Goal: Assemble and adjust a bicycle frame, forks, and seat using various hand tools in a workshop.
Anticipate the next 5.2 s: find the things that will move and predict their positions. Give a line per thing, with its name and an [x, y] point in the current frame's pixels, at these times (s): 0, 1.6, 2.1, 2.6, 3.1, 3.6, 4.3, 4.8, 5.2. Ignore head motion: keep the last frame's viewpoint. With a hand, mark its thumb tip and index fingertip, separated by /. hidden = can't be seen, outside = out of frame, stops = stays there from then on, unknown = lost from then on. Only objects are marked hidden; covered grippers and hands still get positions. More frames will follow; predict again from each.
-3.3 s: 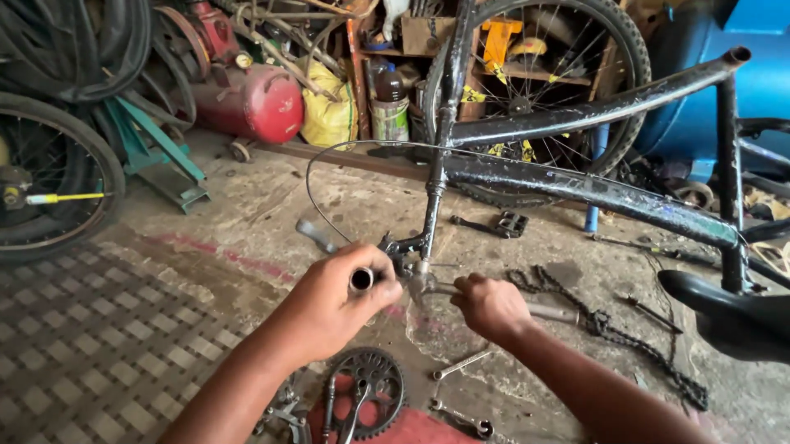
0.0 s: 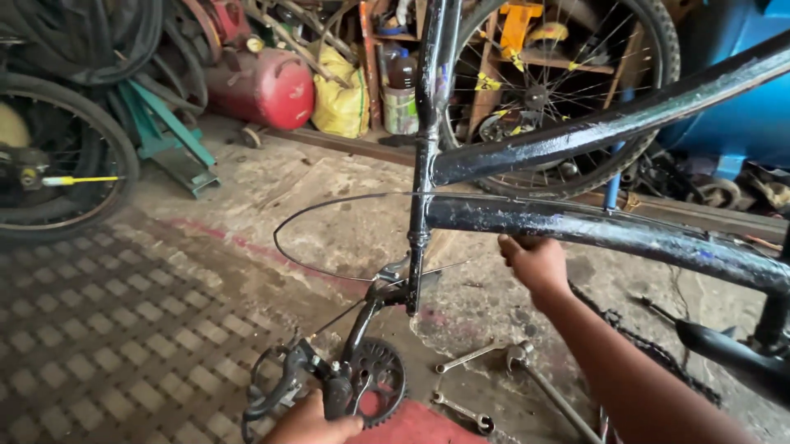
black bicycle frame with fork and handlebar: [592, 228] [636, 249] [617, 268] [640, 274] [657, 276] [629, 273] [565, 263] [565, 256] [567, 255]
claw hammer with metal handle: [543, 385] [543, 385] [543, 385] [536, 372] [515, 353] [488, 350] [464, 334] [437, 337] [447, 327]
right hand: [500, 236]/[505, 247] [573, 221]/[556, 232] [548, 246]/[533, 261] [541, 395]/[550, 378] [521, 383]/[525, 377] [504, 372]/[505, 369] [470, 367]/[487, 362] [443, 361]/[457, 345] [448, 362]/[463, 337]

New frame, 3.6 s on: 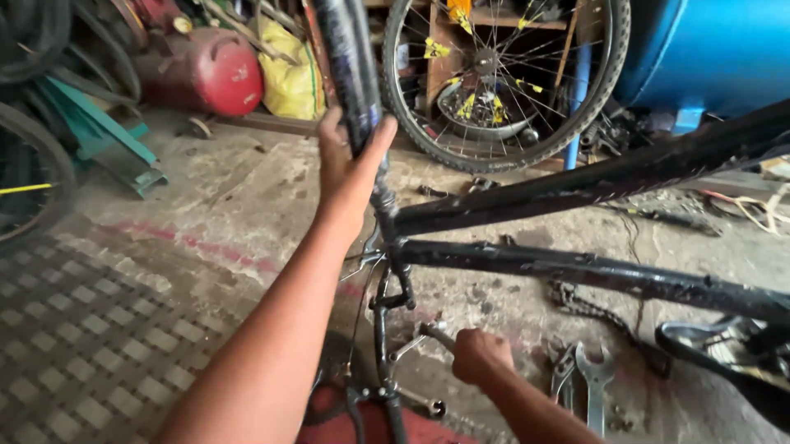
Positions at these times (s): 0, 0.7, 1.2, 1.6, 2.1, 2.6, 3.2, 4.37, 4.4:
black bicycle frame with fork and handlebar: [574, 266] [505, 263] [500, 258] [504, 255] [521, 246] [537, 230] [533, 240] [545, 246] [548, 246]
claw hammer with metal handle: [448, 343] [415, 336] [383, 346] [393, 334] [393, 328] [408, 302] [406, 311] [402, 321] [403, 320]
left hand: [394, 127]/[367, 109] [388, 166]/[376, 93] [403, 129]/[373, 72] [420, 115]/[371, 67] [410, 105]/[369, 83] [441, 85]/[379, 66] [432, 103]/[368, 70] [442, 93]/[380, 44] [445, 90]/[380, 46]
right hand: [465, 364]/[466, 360] [422, 372]/[441, 363] [389, 373]/[406, 351] [394, 374]/[411, 342] [396, 366]/[414, 336] [412, 343]/[426, 297] [419, 347]/[408, 304] [416, 358]/[418, 307] [415, 361]/[419, 308]

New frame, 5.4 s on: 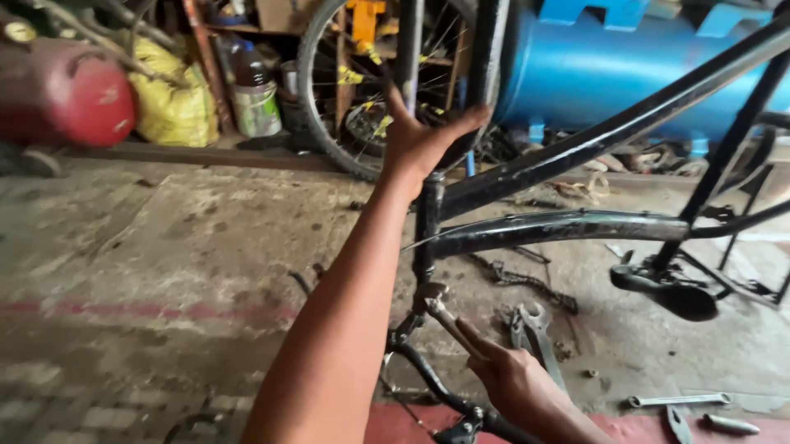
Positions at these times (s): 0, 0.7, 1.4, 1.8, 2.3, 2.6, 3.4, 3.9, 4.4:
claw hammer with metal handle: [453, 327] [580, 183] [437, 333] [537, 206] [443, 329] [455, 313] [441, 325] [540, 239] [444, 323]
left hand: [482, 115]/[387, 87] [479, 111]/[382, 78] [487, 117]/[386, 79] [483, 113]/[384, 79] [486, 112]/[388, 77] [490, 112]/[393, 76] [501, 121]/[406, 63] [497, 121]/[403, 73] [496, 121]/[401, 79]
right hand: [469, 364]/[456, 318] [505, 300]/[507, 292] [462, 364]/[450, 324] [512, 303]/[519, 254] [469, 369]/[459, 324] [485, 350]/[483, 346] [466, 363]/[457, 320] [519, 321]/[524, 287] [471, 362]/[464, 322]

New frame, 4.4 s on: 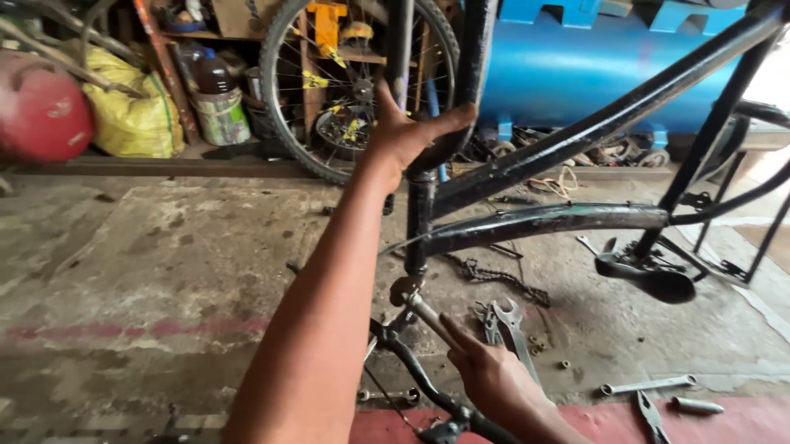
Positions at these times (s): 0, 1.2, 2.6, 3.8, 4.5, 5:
black bicycle frame with fork and handlebar: [543, 220] [549, 219] [554, 191] [558, 166] stops
claw hammer with metal handle: [430, 317] [458, 256] [499, 355] stops
left hand: [469, 113]/[375, 74] [471, 120]/[390, 67] [434, 88]/[373, 76] [414, 222]/[419, 226] [426, 219]/[429, 224] [416, 217]/[427, 222]
right hand: [457, 354]/[449, 315] [472, 317]/[474, 262] [456, 394]/[434, 363] [498, 338]/[457, 312] [506, 330]/[463, 309] [504, 328]/[462, 307]

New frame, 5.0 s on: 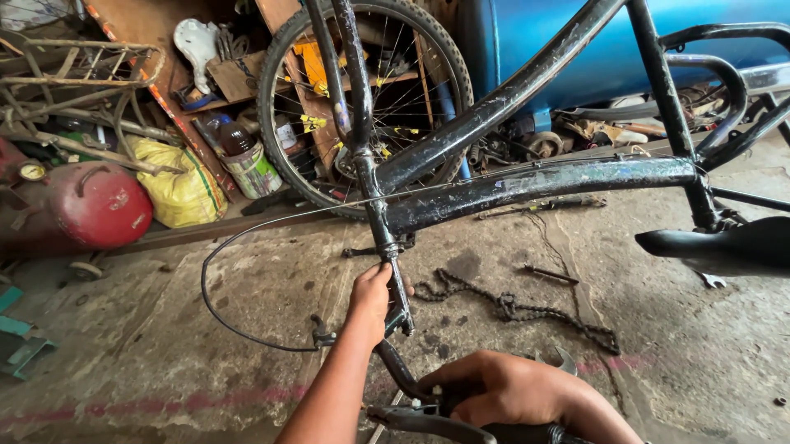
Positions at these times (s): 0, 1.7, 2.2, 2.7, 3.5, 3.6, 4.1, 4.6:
black bicycle frame with fork and handlebar: [537, 183] [535, 200] [524, 229] [526, 263] [504, 276] [502, 276] [487, 281] [507, 271]
left hand: [389, 264]/[403, 267] [376, 198]/[370, 204] [340, 172]/[283, 147] [372, 182]/[272, 169] [344, 236]/[315, 179] [348, 241]/[324, 191] [340, 246]/[314, 210] [316, 253]/[302, 227]
right hand: [462, 424]/[418, 391] outside/[416, 435] unknown

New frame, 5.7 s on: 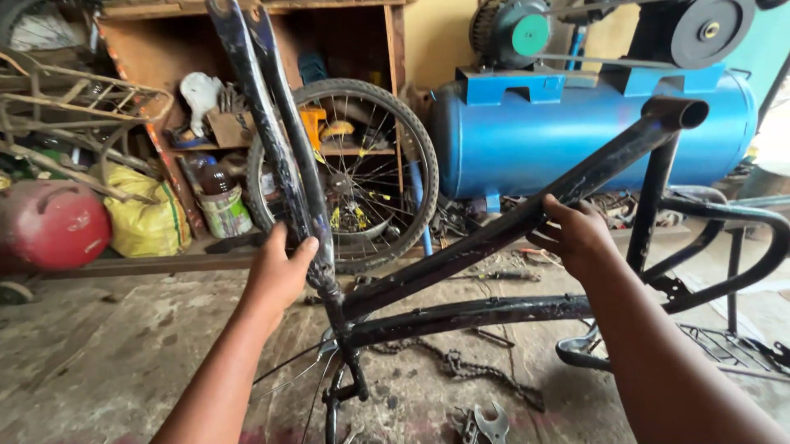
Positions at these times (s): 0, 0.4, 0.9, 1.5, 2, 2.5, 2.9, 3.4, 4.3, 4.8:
black bicycle frame with fork and handlebar: [488, 311] [490, 311] [496, 317] [440, 337] [472, 346] [518, 337] [577, 325] [606, 319] [555, 304] [555, 304]
long silver socket wrench: hidden hidden outside outside outside outside outside outside [665, 411] [634, 297]
left hand: [314, 242]/[302, 235] [324, 255]/[312, 243] [334, 252]/[318, 245] [225, 292]/[208, 285] [329, 243]/[319, 208] [615, 365]/[615, 340] [629, 405]/[627, 380] outside [614, 386]/[615, 383] [641, 303]/[614, 292]
right hand: [548, 196]/[544, 200] [551, 194]/[543, 197] [549, 195]/[543, 199] [479, 209]/[473, 214] [521, 281]/[522, 263] [596, 263]/[592, 256] [626, 244]/[617, 249] [643, 318]/[639, 310] [640, 400]/[628, 371] [608, 316]/[604, 323]

